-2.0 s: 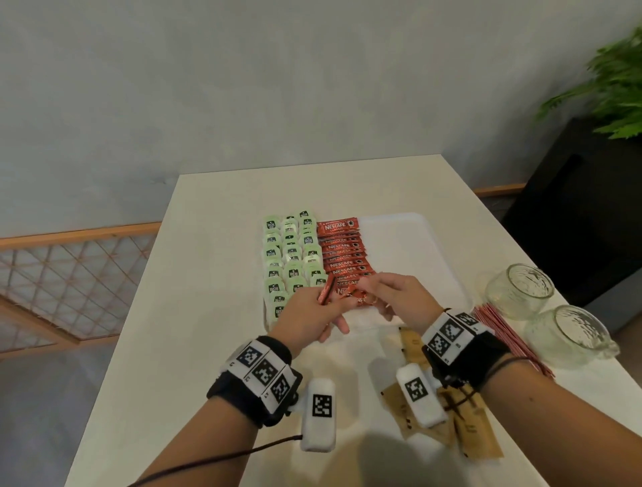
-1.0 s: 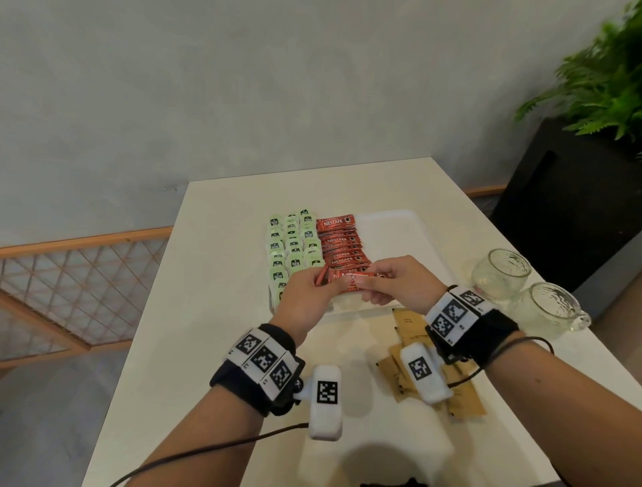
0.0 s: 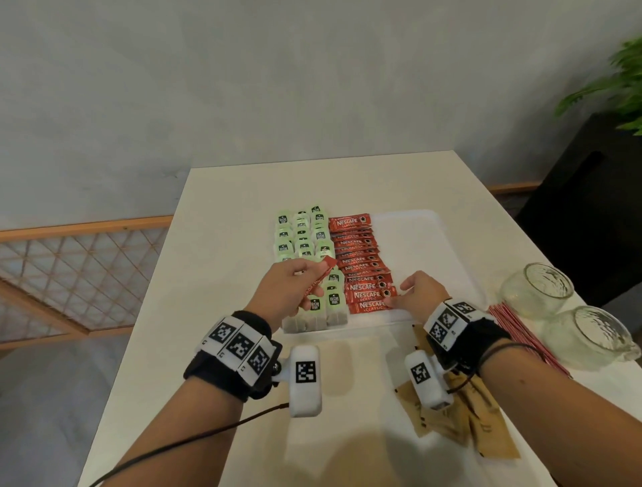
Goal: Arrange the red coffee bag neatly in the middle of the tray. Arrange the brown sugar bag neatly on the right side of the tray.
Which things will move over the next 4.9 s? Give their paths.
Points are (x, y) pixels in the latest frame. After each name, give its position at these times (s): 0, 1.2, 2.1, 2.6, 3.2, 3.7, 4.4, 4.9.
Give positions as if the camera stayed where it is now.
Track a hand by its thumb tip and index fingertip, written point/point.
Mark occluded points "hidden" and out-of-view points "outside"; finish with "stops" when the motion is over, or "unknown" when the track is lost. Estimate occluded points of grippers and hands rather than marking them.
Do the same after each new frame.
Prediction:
red Nescafe coffee sachet: (323, 269) (381, 313) stops
left hand: (325, 260)/(326, 273) (332, 284)/(335, 287) (403, 327)/(404, 318) (423, 329)/(416, 340) (453, 336)/(430, 343) (441, 333)/(431, 323) (442, 344)/(428, 327) (408, 354)/(408, 340)
right hand: (384, 300)/(404, 289) (400, 306)/(401, 308) (474, 340)/(477, 326) (488, 368)/(474, 337) (471, 356)/(478, 318) (482, 327)/(484, 331) (465, 316)/(468, 324) (465, 321)/(467, 324)

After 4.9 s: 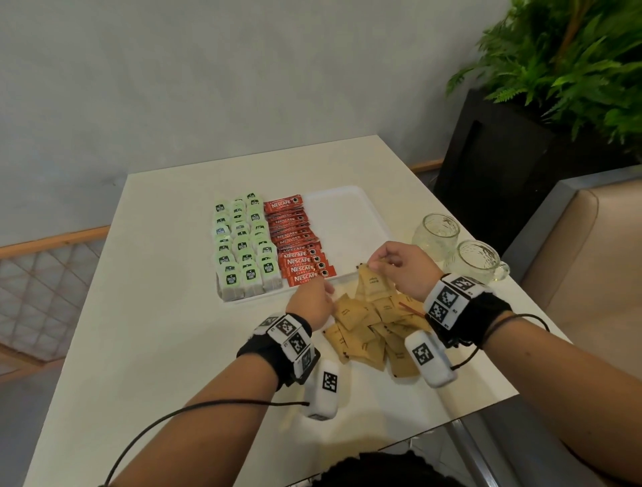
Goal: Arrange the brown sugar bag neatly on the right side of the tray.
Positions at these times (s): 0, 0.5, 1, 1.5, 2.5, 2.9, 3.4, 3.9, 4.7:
brown sugar packet: hidden hidden (345, 286) (320, 292) (332, 230) (324, 203) (315, 206) stops
brown sugar packet: hidden hidden hidden hidden (309, 232) (272, 210) (262, 207) (278, 197) (301, 196)
brown sugar packet: hidden hidden hidden hidden hidden hidden (254, 216) (269, 194) hidden
left hand: (334, 303)/(334, 292) (346, 306)/(333, 297) (335, 276)/(342, 279) (334, 288)/(337, 289) (329, 232)/(331, 231) (282, 196)/(284, 203) (254, 201)/(270, 202) (282, 198)/(286, 192) (318, 189)/(325, 192)
right hand: (370, 263)/(372, 266) (355, 282)/(356, 284) (345, 268)/(345, 272) (346, 298)/(345, 281) (337, 235)/(343, 235) (328, 203)/(331, 204) (317, 204)/(323, 205) (294, 183)/(298, 196) (310, 207)/(314, 202)

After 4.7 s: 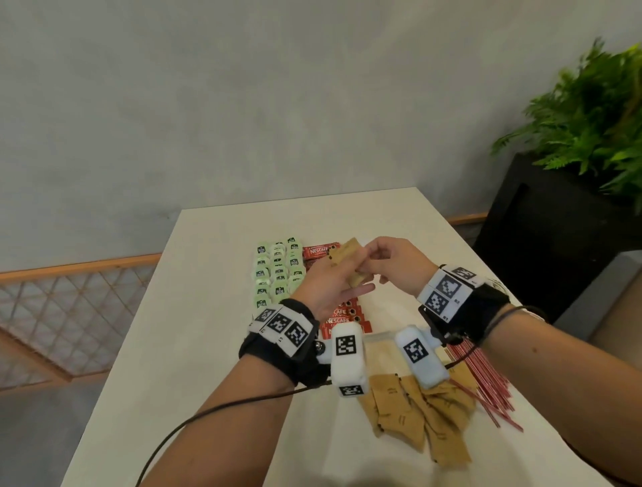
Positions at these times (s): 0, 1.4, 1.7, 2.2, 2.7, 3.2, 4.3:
brown sugar packet: (348, 253) (377, 253) (374, 255) (367, 252) stops
brown sugar packet: hidden (334, 255) (330, 259) (335, 254) (356, 255) (401, 304) (363, 263)
brown sugar packet: hidden hidden hidden (319, 255) (337, 260) (376, 296) (309, 248)
left hand: (366, 249)/(370, 250) (339, 252)/(344, 248) (329, 256)/(336, 250) (336, 254)/(334, 248) (366, 265)/(355, 254) (395, 294)/(395, 292) (305, 236)/(314, 239)
right hand: (355, 263)/(359, 259) (382, 246)/(383, 253) (375, 250)/(382, 255) (368, 241)/(373, 245) (358, 255)/(360, 257) (392, 287)/(391, 286) (369, 261)/(373, 265)

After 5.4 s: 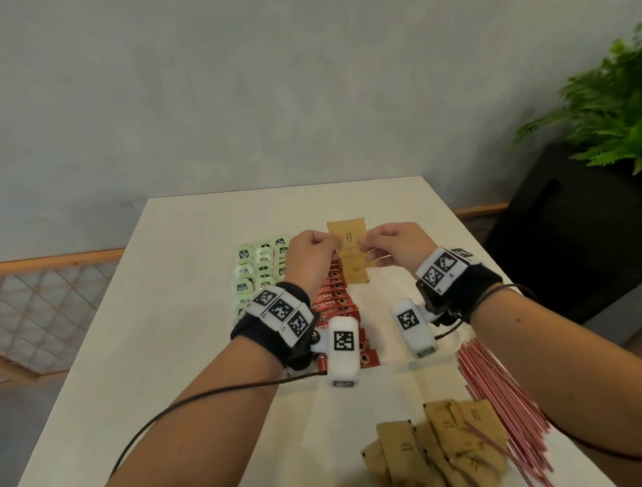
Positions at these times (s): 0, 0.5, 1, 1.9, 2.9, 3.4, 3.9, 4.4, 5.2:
brown sugar packet: (348, 236) (383, 261) (380, 261) (376, 266) stops
brown sugar packet: hidden hidden hidden hidden (450, 418) (448, 395) (422, 440) (442, 447) (399, 378)
brown sugar packet: hidden hidden hidden hidden (402, 442) (374, 409) (404, 407) (421, 422) (382, 344)
brown sugar packet: hidden hidden hidden hidden hidden hidden hidden (417, 480) (366, 354)
left hand: (338, 236)/(338, 240) (351, 255)/(351, 243) (352, 269)/(354, 260) (377, 252)/(377, 236) (414, 455)/(381, 415) (370, 431)/(366, 420) (389, 437)/(385, 430) outside/(376, 427) (391, 355)/(395, 351)
right hand: (359, 239)/(359, 241) (386, 247)/(386, 250) (375, 258)/(380, 251) (385, 244)/(387, 236) (451, 434)/(436, 380) (449, 418)/(444, 374) (411, 426)/(407, 405) (429, 434)/(428, 429) (388, 362)/(388, 354)

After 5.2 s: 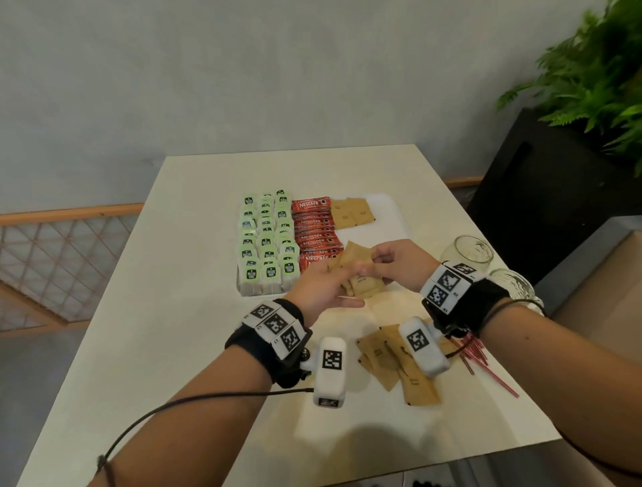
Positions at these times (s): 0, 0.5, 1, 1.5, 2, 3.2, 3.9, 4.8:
brown sugar packet: (366, 282) (354, 259) (342, 255) (345, 256) (343, 256) (355, 233) hidden (342, 216)
brown sugar packet: (354, 257) (342, 247) (318, 250) (302, 253) (306, 251) (349, 252) (348, 234) (350, 226)
brown sugar packet: (341, 264) (330, 237) (297, 241) (280, 244) (283, 240) (330, 239) (334, 217) (309, 218)
left hand: (360, 262)/(365, 264) (339, 239)/(342, 236) (311, 240)/(312, 244) (299, 248)/(296, 246) (303, 245)/(299, 243) (349, 252)/(348, 242) (343, 228)/(330, 204) (305, 219)/(307, 214)
right hand: (358, 270)/(359, 266) (353, 244)/(353, 246) (353, 285)/(345, 275) (342, 291)/(341, 286) (339, 276)/(343, 275) (367, 229)/(367, 216) (353, 229)/(355, 228) (352, 224)/(360, 225)

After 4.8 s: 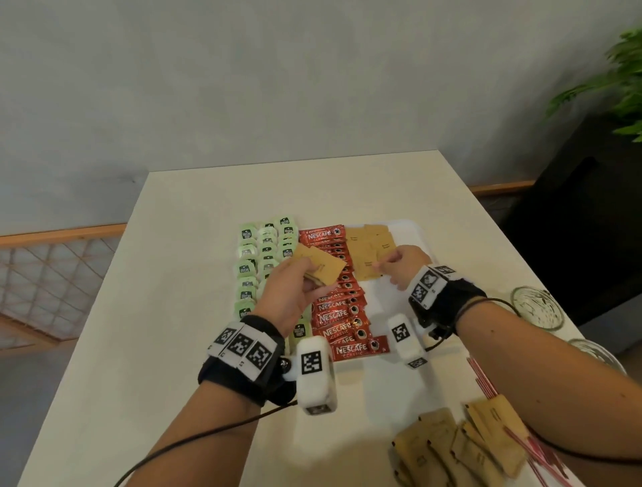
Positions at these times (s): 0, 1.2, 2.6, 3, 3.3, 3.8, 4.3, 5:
brown sugar packet: (323, 265) (386, 293) (390, 261) (393, 265) stops
brown sugar packet: (306, 257) (367, 305) (339, 261) (360, 254) (378, 250) (374, 280) stops
left hand: (318, 267)/(320, 260) (376, 276)/(386, 296) (333, 265)/(336, 261) (362, 269)/(357, 271) (345, 265)/(346, 262) (354, 313)/(353, 309) (338, 338)/(345, 326) (391, 385)/(379, 364)
right hand: (373, 264)/(384, 265) (393, 271)/(394, 273) (385, 241)/(388, 250) (366, 255)/(367, 250) (388, 244)/(388, 243) (382, 275)/(382, 263) (369, 338)/(373, 330) (427, 383)/(421, 360)

